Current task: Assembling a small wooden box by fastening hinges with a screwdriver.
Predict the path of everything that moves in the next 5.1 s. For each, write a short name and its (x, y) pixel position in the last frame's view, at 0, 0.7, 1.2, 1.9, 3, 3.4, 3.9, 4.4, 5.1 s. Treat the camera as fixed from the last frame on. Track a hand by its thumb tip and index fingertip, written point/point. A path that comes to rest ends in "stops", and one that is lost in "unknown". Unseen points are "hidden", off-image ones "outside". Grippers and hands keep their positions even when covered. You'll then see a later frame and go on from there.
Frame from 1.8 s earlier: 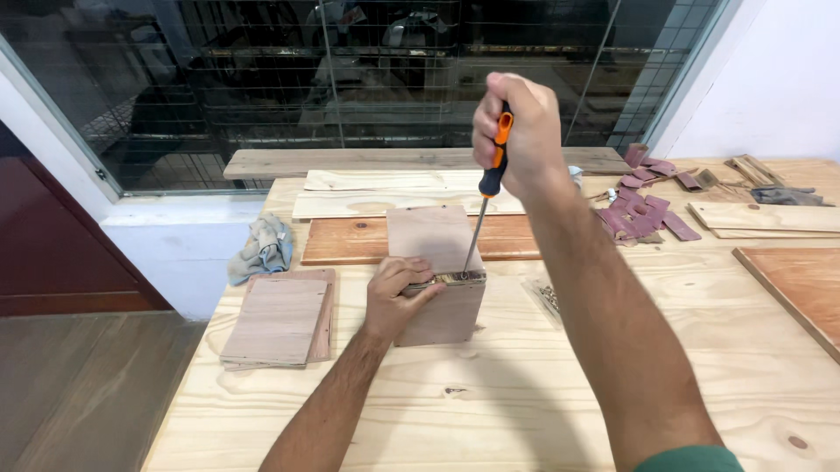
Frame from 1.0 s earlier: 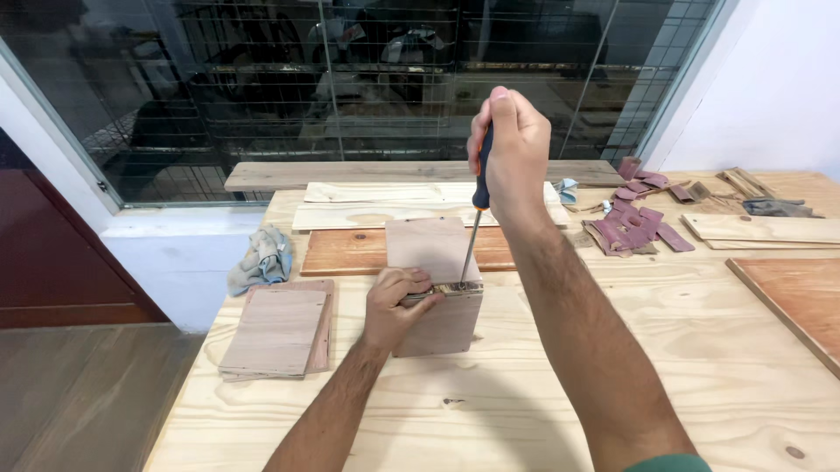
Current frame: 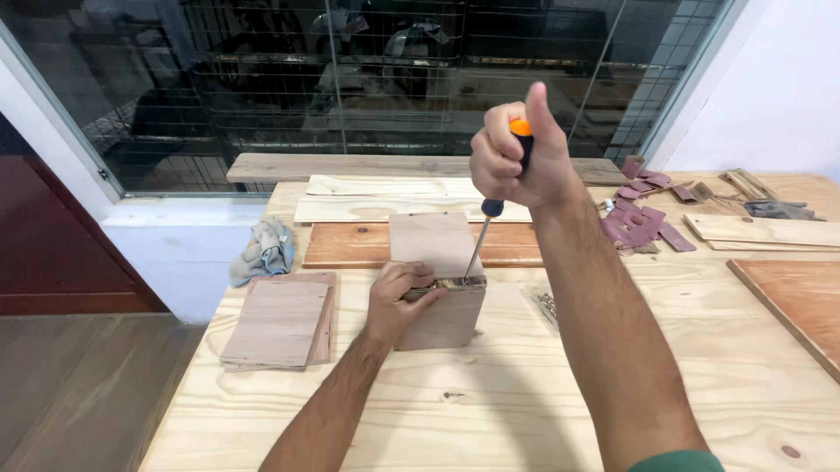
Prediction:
right hand: (538, 90)/(517, 158) (520, 87)/(503, 118) (541, 90)/(523, 123) (522, 74)/(493, 131) (513, 82)/(509, 125) (532, 83)/(519, 129) (509, 105)/(518, 144) (532, 79)/(503, 153) (506, 84)/(490, 134)

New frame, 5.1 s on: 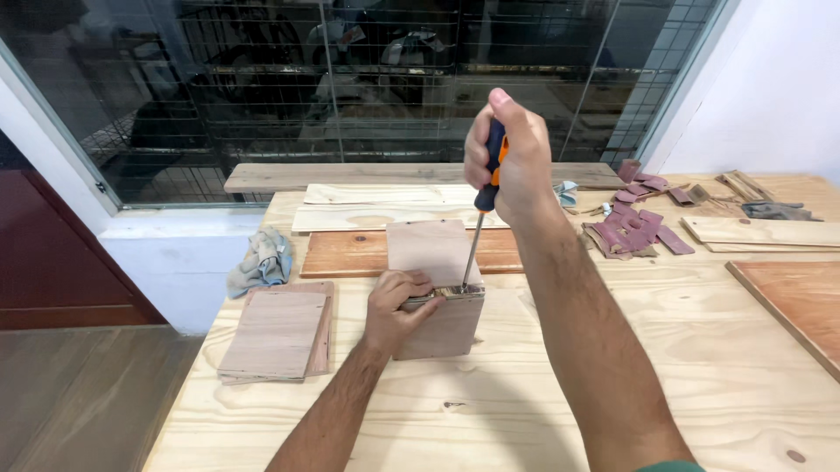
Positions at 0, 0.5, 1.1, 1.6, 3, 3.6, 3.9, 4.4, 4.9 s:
orange and dark blue screwdriver: (484, 202) (487, 201) (487, 202) (486, 206) (492, 200) (482, 208) (493, 202) (496, 200) (532, 194)
right hand: (496, 91)/(481, 140) (513, 84)/(493, 140) (472, 112)/(487, 143) (474, 146)/(495, 150) (477, 126)/(530, 137) (496, 160)/(476, 160) (470, 148)/(519, 143) (483, 154)/(500, 122) (549, 147)/(552, 102)

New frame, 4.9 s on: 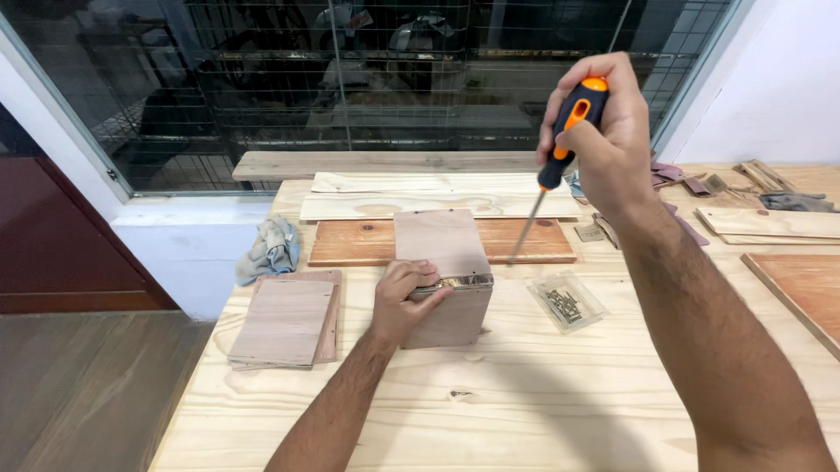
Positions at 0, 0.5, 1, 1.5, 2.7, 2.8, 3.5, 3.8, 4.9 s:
orange and dark blue screwdriver: (546, 184) (568, 270) (654, 287) (542, 340) (546, 364) (532, 360) (602, 314) (603, 326) (542, 308)
L-shaped plywood box assembly: (440, 241) (435, 242) (440, 241) (439, 237) (445, 286) (445, 286) (445, 286) (445, 286) (439, 305)
plywood panel with screw holes: (448, 317) (447, 318) (447, 317) (444, 320) (459, 366) (446, 366) (277, 303) (290, 315) (288, 313)
left hand: (450, 290)/(438, 279) (450, 288)/(438, 278) (451, 287)/(438, 277) (446, 282)/(436, 273) (384, 312)/(389, 303) (393, 322)/(395, 313) (247, 296)/(240, 301) (263, 308)/(248, 311) (405, 281)/(427, 283)
right hand: (564, 135)/(569, 87) (469, 271)/(487, 281) (555, 277)/(557, 268) (485, 318)/(481, 306) (483, 327)/(513, 333) (466, 323)/(491, 328) (628, 249)/(623, 241) (626, 256)/(623, 253) (608, 268)/(591, 278)

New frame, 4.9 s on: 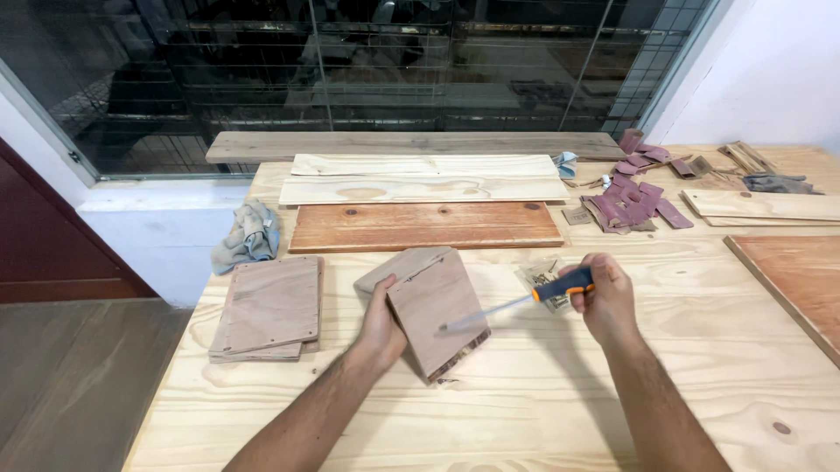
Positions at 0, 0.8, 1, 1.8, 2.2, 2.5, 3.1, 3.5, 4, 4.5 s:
orange and dark blue screwdriver: (533, 296) (502, 243) (502, 246) (500, 256) stops
L-shaped plywood box assembly: (428, 305) (402, 292) (404, 294) (404, 298) (406, 300) (402, 299) stops
right hand: (600, 256)/(583, 266) (578, 210)/(566, 206) (582, 213)/(569, 208) (548, 225)/(558, 224) (551, 236)/(555, 222) (545, 223)/(557, 232) (554, 241)/(553, 222) (549, 229)/(553, 223) (549, 231)/(552, 234) (550, 233)/(554, 236)

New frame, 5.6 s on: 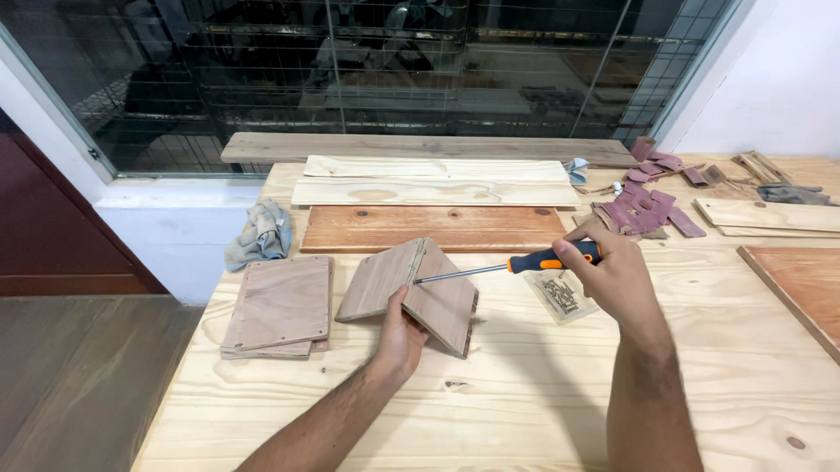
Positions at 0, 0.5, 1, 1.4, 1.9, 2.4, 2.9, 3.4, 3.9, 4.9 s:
right hand: (553, 245)/(558, 246) (562, 231)/(560, 243) (559, 232)/(561, 235) (559, 249)/(563, 216) (564, 250)/(552, 235) (563, 256)/(554, 242) (552, 267)/(553, 243) (553, 242)/(564, 241) (554, 268)/(554, 244) (550, 262)/(568, 223)

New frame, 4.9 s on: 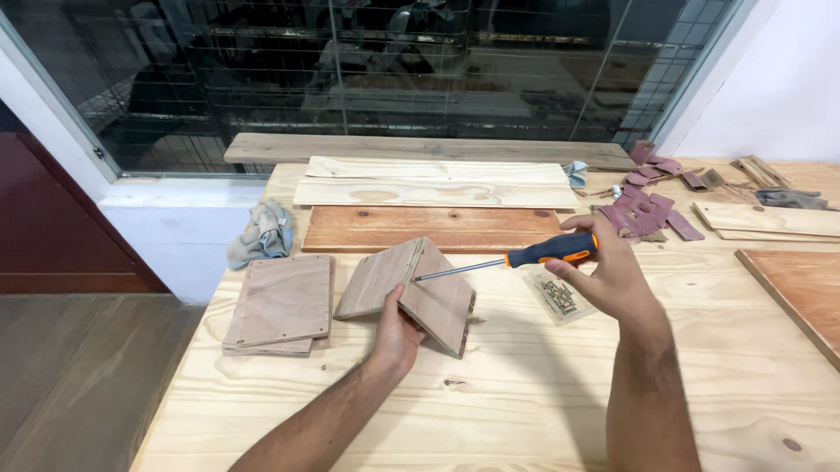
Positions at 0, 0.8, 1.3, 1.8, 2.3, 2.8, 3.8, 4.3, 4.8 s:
right hand: (548, 263)/(565, 225) (553, 262)/(563, 226) (553, 268)/(555, 238) (549, 255)/(557, 229) (558, 239)/(560, 243) (558, 238)/(563, 232) (564, 255)/(556, 234) (553, 264)/(553, 241) (553, 239)/(562, 238)

